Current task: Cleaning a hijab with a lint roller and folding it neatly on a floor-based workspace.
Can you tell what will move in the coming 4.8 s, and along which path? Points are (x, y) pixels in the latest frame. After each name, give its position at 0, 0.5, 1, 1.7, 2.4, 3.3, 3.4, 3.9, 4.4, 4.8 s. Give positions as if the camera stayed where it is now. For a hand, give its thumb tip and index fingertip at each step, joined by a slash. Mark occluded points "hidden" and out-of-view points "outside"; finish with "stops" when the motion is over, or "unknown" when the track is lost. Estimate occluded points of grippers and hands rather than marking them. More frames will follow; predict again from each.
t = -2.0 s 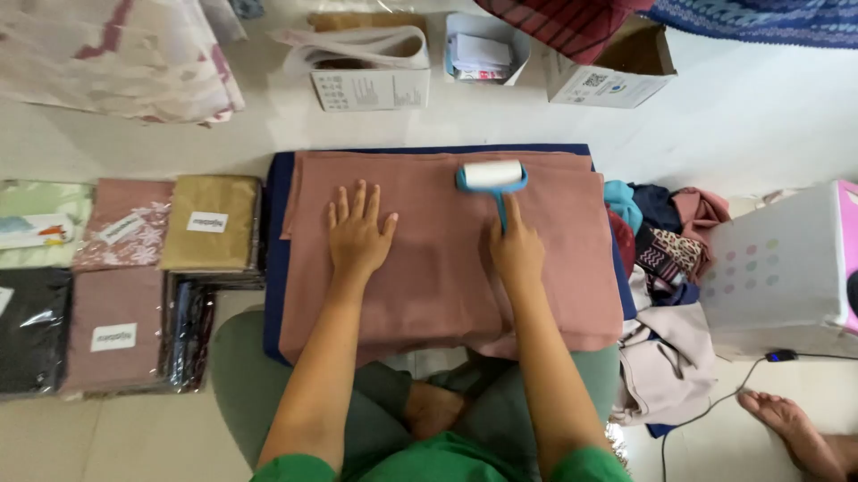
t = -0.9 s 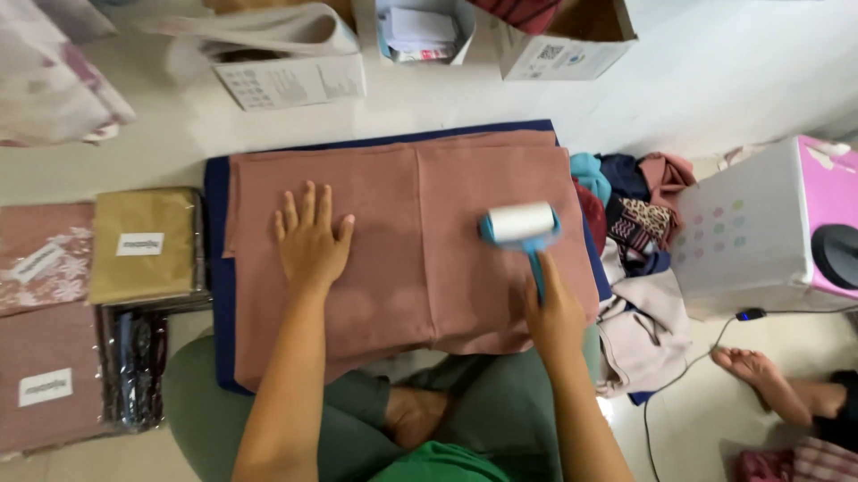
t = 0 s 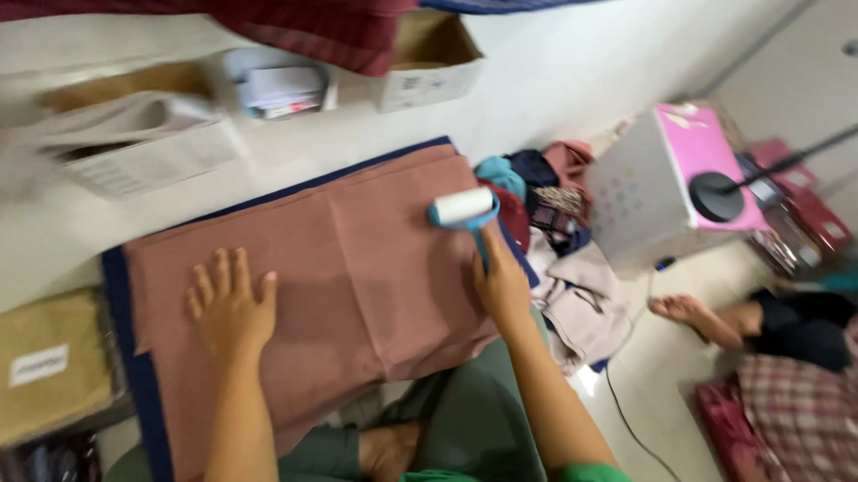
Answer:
blue lint roller: (469, 218) (453, 308) (239, 253) (312, 316) (358, 354) (318, 368) (368, 374) (292, 210) (439, 343) (356, 188)
left hand: (272, 281)/(238, 256) (244, 302)/(214, 273) (235, 331)/(200, 316) (219, 338)/(178, 318) (209, 341)/(177, 325) (175, 385)/(169, 328) (220, 353)/(196, 323) (241, 343)/(210, 320) stops
right hand: (472, 254)/(475, 219) (481, 362)/(479, 316) (268, 294)/(267, 272) (352, 343)/(331, 316) (395, 381)/(384, 350) (352, 397)/(337, 372) (402, 406)/(386, 378) (311, 241)/(306, 214) (466, 380)/(461, 342) (371, 218)/(369, 193)

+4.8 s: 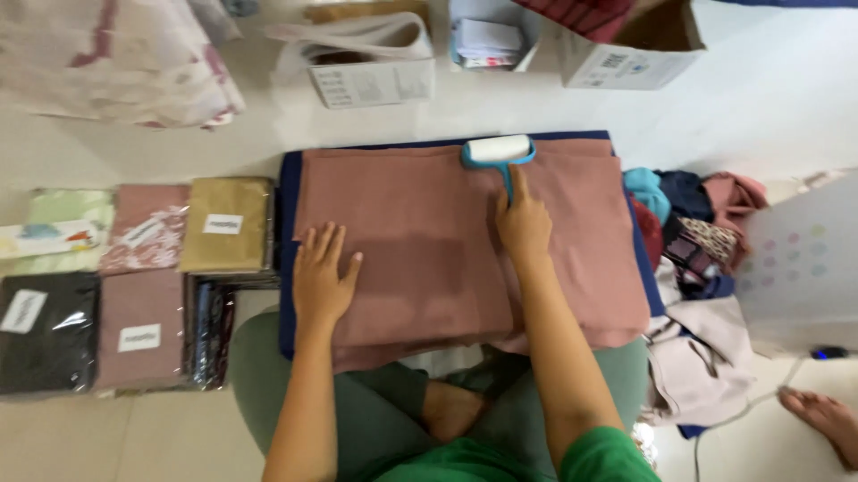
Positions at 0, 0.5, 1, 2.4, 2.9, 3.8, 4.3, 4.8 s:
blue lint roller: (500, 159) (560, 323) (539, 161) (595, 289) (611, 177) (716, 4) (704, 90) (704, 90)
left hand: (360, 258)/(344, 230) (361, 260)/(345, 232) (358, 258)/(342, 231) (360, 265)/(343, 236) (361, 260)/(345, 232) (356, 257)/(338, 229) (260, 270)/(271, 253) (319, 363)/(300, 367)
right hand: (503, 192)/(510, 169) (574, 376)/(580, 344) (540, 196)/(551, 173) (593, 339)/(603, 314) (603, 208)/(616, 191) (672, 70)/(685, 42) (709, 191)/(686, 201) (602, 333)/(609, 338)

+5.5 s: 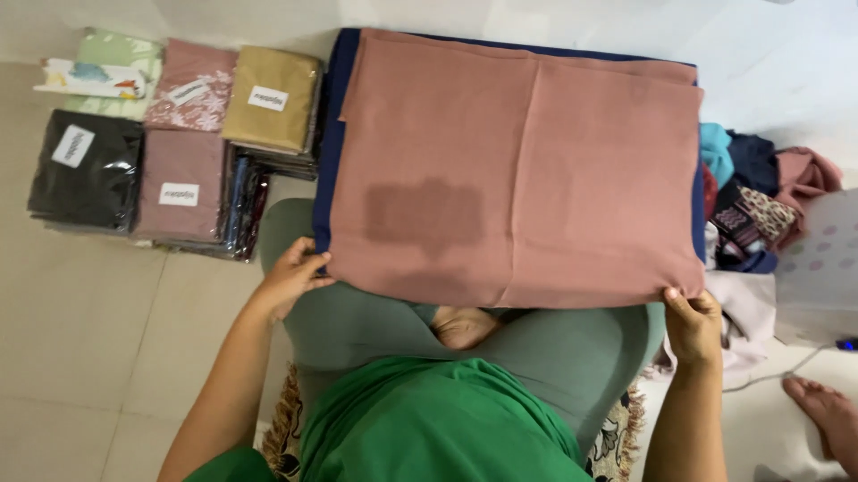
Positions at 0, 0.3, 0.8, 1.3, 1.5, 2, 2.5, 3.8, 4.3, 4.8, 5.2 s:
blue lint roller: outside outside outside outside outside outside outside (532, 188) (389, 80) (532, 237) (518, 67)
dusty pink hijab: (520, 174) (527, 167) (524, 167) (519, 178) (528, 138) (566, 84) (522, 147) stops
left hand: (325, 256)/(327, 252) (348, 264)/(334, 252) (358, 263)/(354, 260) (312, 232)/(320, 232) (308, 137)/(318, 142) (304, 48)/(306, 60) (333, 175)/(328, 178) (364, 133)/(365, 103) (362, 135)/(351, 97) (389, 149)/(367, 112) (387, 147)/(364, 111)
right hand: (671, 294)/(673, 288) (664, 290)/(669, 291) (631, 312)/(637, 310) (688, 282)/(680, 270) (716, 196)/(709, 195) (828, 106)/(818, 105) (675, 212)/(697, 207) (568, 256)/(576, 208) (409, 120)/(407, 89) (550, 290)/(553, 258) (524, 114)/(530, 84)

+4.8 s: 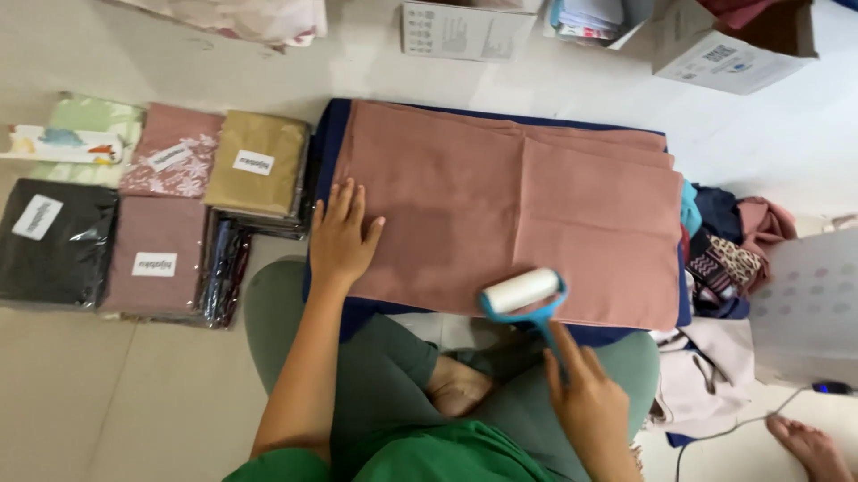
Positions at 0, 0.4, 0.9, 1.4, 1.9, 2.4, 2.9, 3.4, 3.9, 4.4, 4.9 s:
blue lint roller: (531, 309) (503, 153) (569, 315) (576, 149) (645, 317) (655, 159) (685, 338) (836, 45) (786, 55) stops
left hand: (382, 221)/(361, 188) (380, 220)/(358, 187) (376, 220)/(357, 187) (379, 214)/(361, 181) (384, 218)/(364, 186) (381, 222)/(361, 191) (384, 225)/(367, 194) (387, 222)/(366, 187) (383, 216)/(366, 183) (354, 301)/(361, 283) (351, 238)/(348, 238)
right hand: (548, 355)/(548, 323) (508, 187)/(512, 162) (579, 368)/(590, 331) (574, 186)/(587, 161) (642, 366)/(658, 339) (649, 184)/(664, 160) (682, 389)/(710, 364) (834, 130)/outside outside (585, 331)/(580, 289) (634, 306)/(619, 294)

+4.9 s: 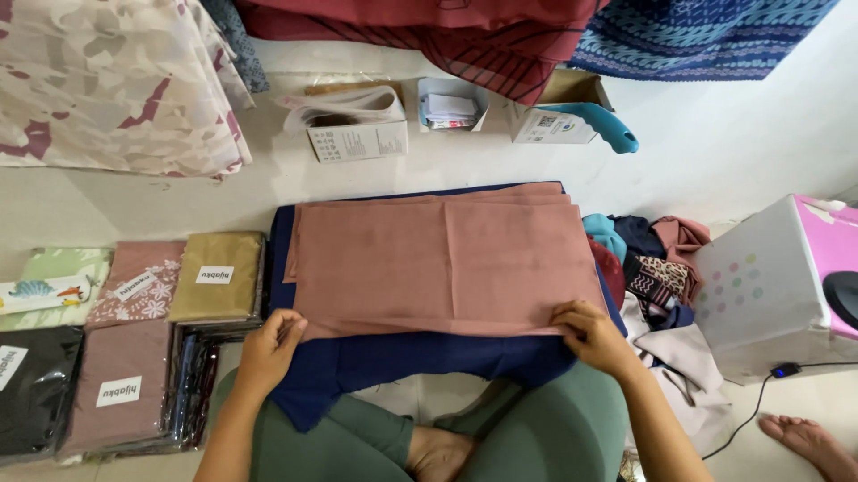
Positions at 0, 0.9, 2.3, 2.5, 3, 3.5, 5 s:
blue lint roller: (594, 118) (594, 118) (594, 118) (594, 118) (594, 118) (594, 118) (516, 225)
dusty pink hijab: (446, 265) (442, 261) (470, 402) (468, 434) (467, 407) (445, 317) (449, 321)
left hand: (303, 326)/(300, 326) (274, 268)/(267, 270) (292, 383)/(288, 383) (308, 417)/(301, 416) (275, 367)/(274, 373) (291, 197)/(285, 201) (283, 267)/(282, 257)
right hand: (568, 336)/(553, 327) (597, 259)/(594, 256) (614, 334)/(624, 340) (589, 372)/(599, 377) (645, 327)/(641, 332) (561, 183)/(565, 190) (556, 249)/(560, 222)

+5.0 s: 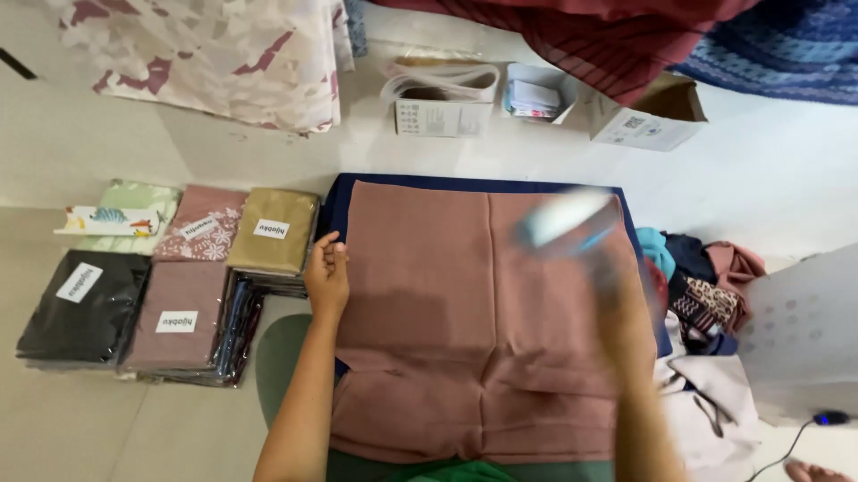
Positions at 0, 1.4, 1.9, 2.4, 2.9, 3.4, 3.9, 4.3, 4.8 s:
blue lint roller: (579, 238) (439, 253) (460, 290) (489, 247) (519, 315) (532, 227) (570, 341) (582, 256) (597, 294)
left hand: (339, 247)/(338, 236) (381, 268)/(369, 244) (378, 276)/(368, 249) (382, 277)/(369, 250) (380, 275)/(366, 249) (385, 272)/(373, 248) (386, 276)/(374, 252) stops
right hand: (619, 269)/(626, 242) (454, 276)/(444, 258) (470, 323)/(466, 295) (496, 271)/(497, 249) (527, 356)/(530, 322) (533, 254)/(541, 231) (574, 379)/(580, 350) (583, 288)/(594, 263) (600, 328)/(609, 298)

